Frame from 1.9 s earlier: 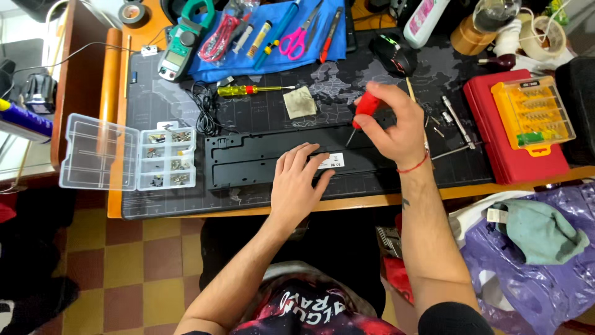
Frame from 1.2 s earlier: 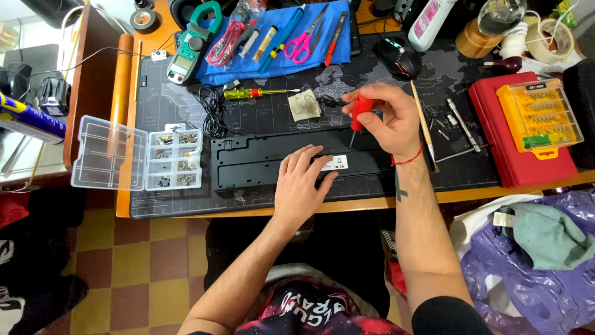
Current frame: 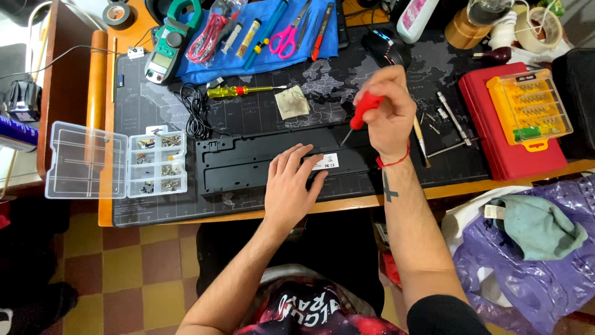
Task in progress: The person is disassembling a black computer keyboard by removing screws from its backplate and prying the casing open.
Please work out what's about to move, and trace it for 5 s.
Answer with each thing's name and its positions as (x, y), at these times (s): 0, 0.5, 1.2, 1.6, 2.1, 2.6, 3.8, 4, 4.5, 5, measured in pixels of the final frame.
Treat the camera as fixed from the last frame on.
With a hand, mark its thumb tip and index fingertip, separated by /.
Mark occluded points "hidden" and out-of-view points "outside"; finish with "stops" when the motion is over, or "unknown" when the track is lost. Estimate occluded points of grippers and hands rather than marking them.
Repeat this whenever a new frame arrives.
red-handled screwdriver: (362, 113) (362, 112) (368, 112) (359, 111) (364, 113) (365, 111) (362, 104) (360, 103) (377, 95) (368, 95)
tiny screw: hidden hidden hidden hidden hidden hidden hidden hidden (330, 144) (311, 151)
left hand: (325, 171)/(320, 156) (324, 172)/(320, 157) (324, 172)/(321, 157) (324, 171)/(321, 156) (324, 172)/(321, 156) (324, 172)/(321, 157) (324, 173)/(321, 158) (324, 172)/(321, 159) (321, 170)/(313, 145) (315, 157)/(312, 151)
right hand: (366, 114)/(369, 89) (367, 110)/(370, 89) (394, 107)/(377, 86) (379, 105)/(368, 77) (393, 124)/(375, 80) (356, 117)/(377, 77) (372, 103)/(379, 67) (348, 108)/(370, 71) (375, 93)/(408, 57) (369, 91)/(399, 58)

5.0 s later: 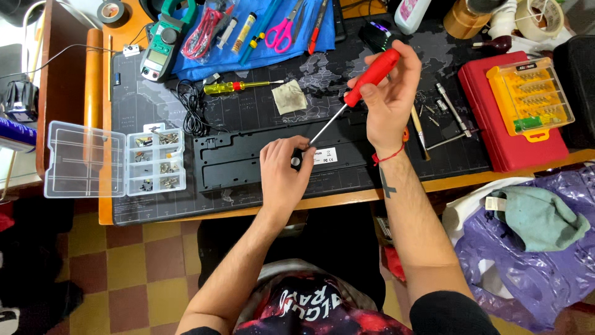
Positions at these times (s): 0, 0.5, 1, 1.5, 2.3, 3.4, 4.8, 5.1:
red-handled screwdriver: (363, 87) (353, 93) (270, 122) (224, 144) (224, 140) (398, 109) (420, 99) (433, 83)
tiny screw: (308, 145) (291, 142) (200, 152) (133, 190) hidden hidden hidden hidden
left hand: (312, 151)/(308, 146) (293, 147)/(291, 145) (196, 162)/(199, 160) (137, 193)/(127, 189) (106, 195)/(106, 188) (305, 162)/(304, 155) (314, 165)/(304, 151) (311, 158)/(307, 150)
right hand: (364, 83)/(394, 48) (358, 92)/(364, 58) (269, 126)/(278, 102) (225, 148)/(234, 125) (222, 146)/(233, 124) (406, 106)/(435, 69) (421, 98)/(467, 75) (431, 86)/(484, 54)

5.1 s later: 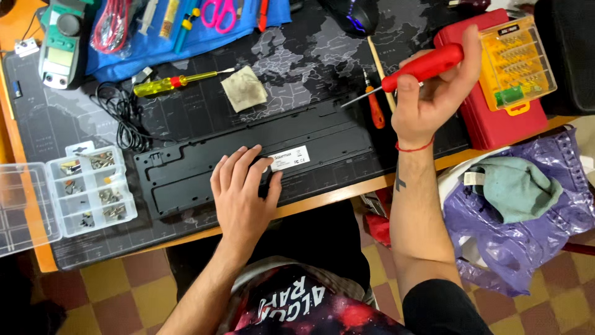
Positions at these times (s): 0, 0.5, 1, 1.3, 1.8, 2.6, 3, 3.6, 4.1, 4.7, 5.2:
red-handled screwdriver: (409, 74) (426, 84) (363, 125) (361, 128) (344, 150) (341, 171) (340, 175) (344, 174) (345, 176) (343, 165) (353, 165)
left hand: (277, 170)/(270, 161) (326, 168)/(310, 145) (324, 169)/(307, 146) (323, 170)/(306, 149) (322, 172)/(307, 152) (319, 174)/(315, 162) stops
right hand: (407, 77)/(469, 36) (434, 80)/(481, 45) (351, 135)/(380, 88) (353, 135)/(379, 92) (330, 159)/(340, 128) (334, 167)/(330, 137) (331, 171)/(333, 147) (364, 166)/(333, 139) (361, 175)/(327, 144) (344, 163)/(339, 130) (366, 163)/(349, 134)

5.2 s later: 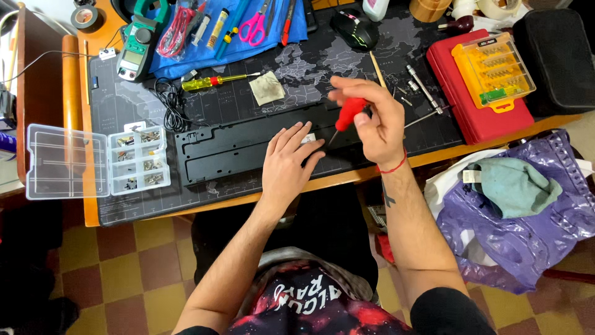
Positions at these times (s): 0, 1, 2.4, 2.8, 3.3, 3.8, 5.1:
red-handled screwdriver: (347, 116) (360, 106) (353, 110) (337, 113) (339, 120) (347, 114) (341, 98)
tiny screw: hidden hidden hidden hidden hidden (328, 147) (287, 135)
left hand: (325, 152)/(323, 140) (325, 151)/(322, 141) (324, 152)/(322, 140) (324, 151)/(322, 141) (324, 151)/(322, 142) (324, 148)/(324, 146) (284, 141)/(283, 131)
right hand: (356, 112)/(344, 92) (363, 108)/(374, 71) (355, 112)/(363, 78) (331, 118)/(336, 86) (347, 113)/(335, 96) (356, 110)/(351, 87) (344, 100)/(374, 58)

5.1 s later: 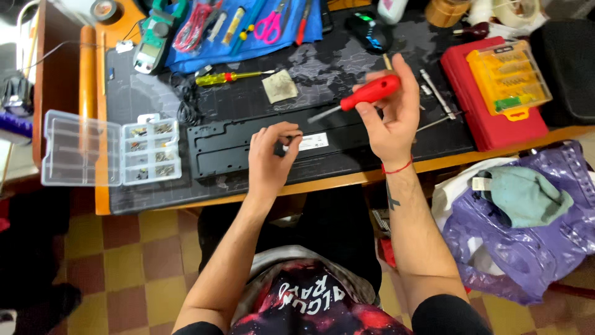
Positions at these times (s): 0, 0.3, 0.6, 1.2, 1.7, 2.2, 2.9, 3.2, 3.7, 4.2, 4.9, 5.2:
red-handled screwdriver: (359, 99) (288, 119) (235, 131) (223, 129) (232, 125) (238, 126) (236, 122) (249, 106) (381, 103) (434, 104) (441, 91) (443, 90)
tiny screw: (301, 134) (243, 149) (196, 162) (144, 168) (129, 172) (128, 173) hidden hidden hidden hidden hidden hidden
left hand: (298, 139)/(298, 129) (240, 152)/(234, 141) (201, 163)/(188, 156) (148, 171)/(132, 165) (134, 174)/(120, 170) (130, 175)/(118, 172) (119, 176)/(114, 168) (166, 163)/(163, 158) (280, 147)/(275, 135) (343, 145)/(339, 132) (345, 140)/(332, 118) (350, 142)/(331, 119)
right hand: (361, 101)/(395, 60) (292, 125)/(309, 106) (237, 138)/(250, 108) (225, 134)/(240, 105) (233, 132)/(250, 100) (239, 131)/(255, 98) (237, 129)/(254, 98) (251, 111)/(274, 85) (390, 110)/(430, 75) (444, 106)/(490, 80) (451, 95)/(498, 79) (450, 93)/(497, 79)

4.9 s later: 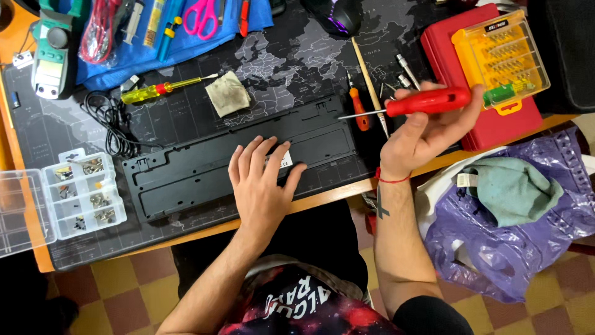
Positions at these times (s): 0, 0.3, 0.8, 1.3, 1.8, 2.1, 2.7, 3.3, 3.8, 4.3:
red-handled screwdriver: (411, 106) (414, 104) (409, 106) (402, 97) (374, 98) (364, 92) (371, 102) (371, 109) (371, 101) (375, 112)
right hand: (423, 113)/(481, 92) (423, 107)/(479, 93) (405, 112)/(473, 94) (396, 100)/(457, 74) (354, 104)/(400, 68) (345, 93)/(372, 73) (376, 83)/(375, 71) (355, 105)/(361, 76) (356, 89)/(373, 58) (387, 101)/(373, 67)

